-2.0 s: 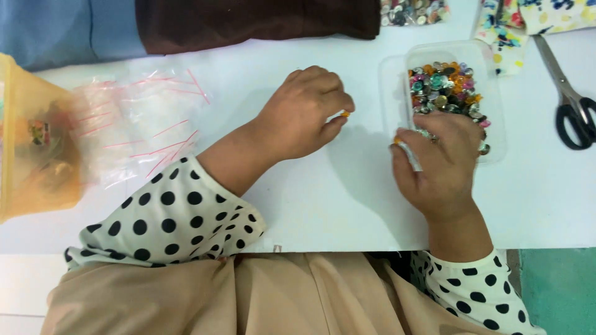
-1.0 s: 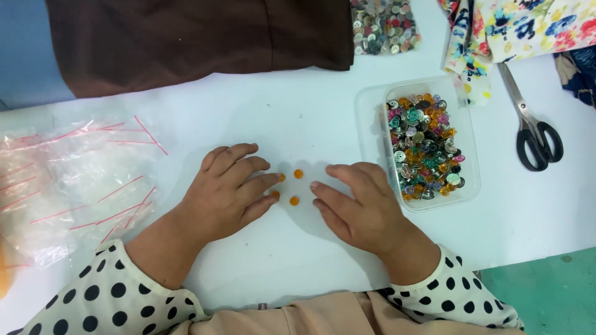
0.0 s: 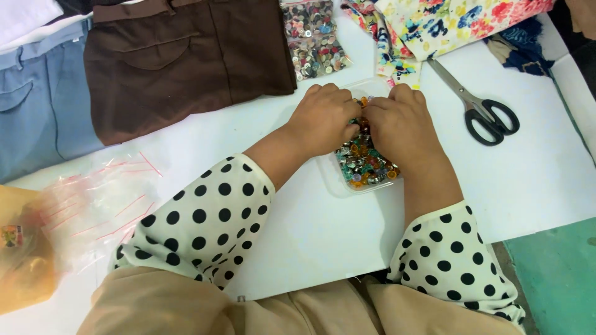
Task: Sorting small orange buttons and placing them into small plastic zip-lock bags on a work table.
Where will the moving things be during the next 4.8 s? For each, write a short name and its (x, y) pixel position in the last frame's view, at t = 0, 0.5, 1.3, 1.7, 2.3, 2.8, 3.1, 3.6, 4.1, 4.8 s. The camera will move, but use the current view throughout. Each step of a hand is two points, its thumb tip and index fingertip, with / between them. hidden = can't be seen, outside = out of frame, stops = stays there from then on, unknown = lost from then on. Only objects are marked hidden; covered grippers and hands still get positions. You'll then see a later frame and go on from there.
small orange button: hidden hidden (225, 197) (227, 199) hidden hidden hidden hidden (238, 200) (238, 200)
small orange button: hidden hidden hidden hidden hidden hidden hidden (280, 168) (227, 186) (235, 190)
small orange button: hidden hidden hidden hidden hidden hidden hidden (367, 161) (268, 181) (274, 184)
left hand: (354, 128)/(351, 117) (359, 128)/(358, 122) (225, 196)/(223, 192) (228, 202)/(225, 194) (303, 183)/(305, 173) (351, 151)/(356, 155) (347, 155)/(357, 153) (279, 174)/(276, 169) (221, 186)/(218, 187) (221, 190)/(231, 183)
right hand: (370, 116)/(368, 117) (383, 104)/(379, 103) (261, 193)/(265, 192) (253, 197)/(260, 195) (393, 158)/(393, 149) (389, 163)/(389, 153) (389, 162)/(388, 151) (366, 159)/(372, 155) (272, 180)/(268, 175) (279, 186)/(271, 176)

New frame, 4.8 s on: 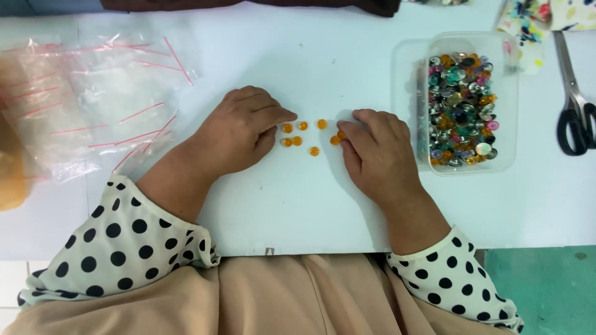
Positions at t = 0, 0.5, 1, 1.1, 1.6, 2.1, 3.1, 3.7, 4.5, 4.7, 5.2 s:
left hand: (274, 124)/(288, 118) (273, 125)/(286, 122) (267, 123)/(281, 122) (267, 123)/(280, 121) (263, 118)/(277, 116) (264, 121)/(279, 119) (471, 120)/(460, 127) (284, 122)/(286, 115) (312, 163)/(313, 112) (308, 160)/(316, 122) (295, 169)/(320, 121)
right hand: (346, 139)/(341, 124) (459, 164)/(437, 160) (473, 139)/(440, 121) (488, 128)/(455, 111) (485, 153)/(476, 151) (492, 148)/(489, 147) (528, 157)/(530, 161) (342, 125)/(330, 127) (313, 152)/(324, 108) (308, 146)/(321, 123) (314, 146)/(323, 126)

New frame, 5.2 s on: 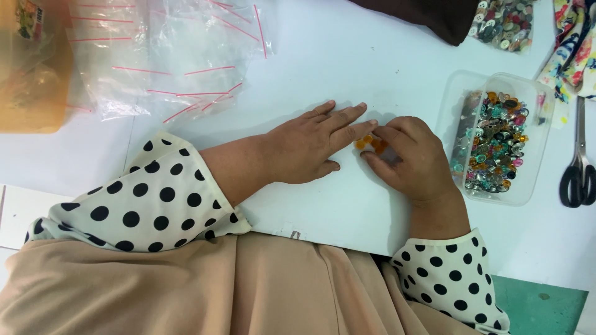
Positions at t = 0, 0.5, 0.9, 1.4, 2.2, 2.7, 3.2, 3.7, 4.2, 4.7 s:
small clear zip-lock bag: hidden hidden hidden hidden (276, 127) (390, 122) (360, 114) (364, 117) (360, 122) (363, 134)
left hand: (336, 164)/(373, 125) (337, 170)/(376, 130) (329, 214)/(361, 198) (233, 217)/(237, 193) (242, 231)/(249, 210) (341, 112)/(352, 80) (329, 119)/(332, 113) (332, 112)/(334, 112) (331, 119)/(332, 117) (356, 160)/(362, 112)
right hand: (361, 147)/(374, 131) (380, 128)/(381, 115) (365, 153)/(372, 132) (258, 105)/(258, 90) (295, 124)/(294, 112) (407, 130)/(405, 118) (374, 123)/(370, 112) (383, 127)/(382, 116) (383, 135)/(379, 126) (380, 143)/(380, 141)

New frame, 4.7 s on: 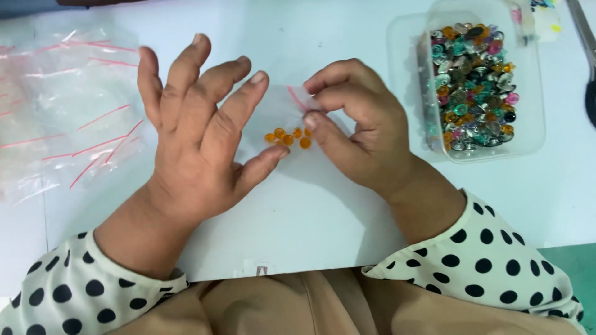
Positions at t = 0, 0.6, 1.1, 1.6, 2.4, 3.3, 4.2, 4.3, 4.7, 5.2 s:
small clear zip-lock bag: (279, 110) (280, 137) (280, 140) (281, 143) (285, 140) (270, 118) (264, 114) (263, 117) (273, 128) (293, 157)
small orange button: (305, 142) (305, 142) (305, 142) (305, 142) (305, 142) (305, 142) (305, 142) (332, 135) hidden hidden
small orange button: (339, 127) (339, 127) (339, 127) (339, 127) (339, 127) (339, 127) (339, 127) (341, 127) (348, 103) hidden
left hand: (282, 146)/(261, 79) (300, 146)/(283, 99) (300, 150)/(289, 103) (305, 145)/(292, 108) (301, 149)/(290, 114) (294, 146)/(276, 78) (287, 139)/(267, 77) (287, 143)/(269, 79) (294, 161)/(280, 94) (311, 188)/(305, 122)
right hand: (309, 114)/(312, 112) (295, 152)/(306, 151) (302, 152)/(302, 154) (298, 150)/(302, 153) (292, 153)/(306, 157) (342, 93)/(319, 92) (328, 151)/(332, 105) (333, 147)/(333, 113) (332, 105)/(331, 91) (312, 162)/(312, 145)

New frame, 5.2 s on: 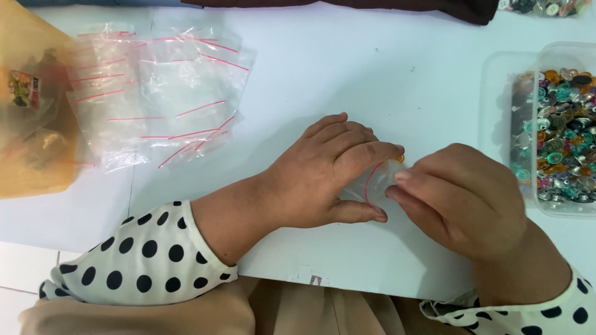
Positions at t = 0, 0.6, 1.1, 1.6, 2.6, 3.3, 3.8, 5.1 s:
small clear zip-lock bag: (374, 183) (335, 120) (352, 151) (361, 168) (347, 135) (355, 156) (338, 125) (337, 131)
left hand: (387, 216)/(395, 153) (357, 160)/(349, 84) (370, 189)/(372, 119) (373, 200)/(382, 139) (363, 171)/(363, 102) (372, 196)/(380, 128) (358, 156)/(354, 91) (368, 174)/(361, 94)
right hand: (396, 192)/(403, 177) (398, 165)/(400, 141) (398, 158)/(392, 152) (381, 176)/(376, 167) (394, 148)/(389, 145) (402, 161)/(401, 150) (358, 153)/(351, 151) (396, 150)/(395, 134)

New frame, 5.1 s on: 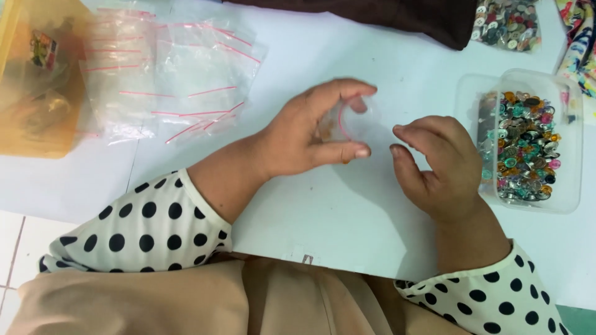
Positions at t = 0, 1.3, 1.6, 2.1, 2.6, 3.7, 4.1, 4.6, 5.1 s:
small clear zip-lock bag: (350, 119) (349, 113) (350, 117) (362, 144) (360, 143) (358, 145) (358, 135) (357, 133) (356, 131)
left hand: (373, 160)/(374, 89) (362, 142)/(367, 86) (361, 146)/(366, 91) (369, 175)/(381, 120) (370, 177)/(379, 120) (366, 176)/(375, 124) (363, 163)/(378, 117) (358, 158)/(373, 116) (360, 156)/(373, 113)
right hand: (396, 142)/(397, 127) (352, 162)/(334, 160) (362, 159)/(356, 165) (407, 169)/(411, 166) (392, 155)/(388, 151) (380, 147)/(375, 150) (440, 144)/(448, 128) (499, 161)/(507, 134) (570, 134)/(568, 124)

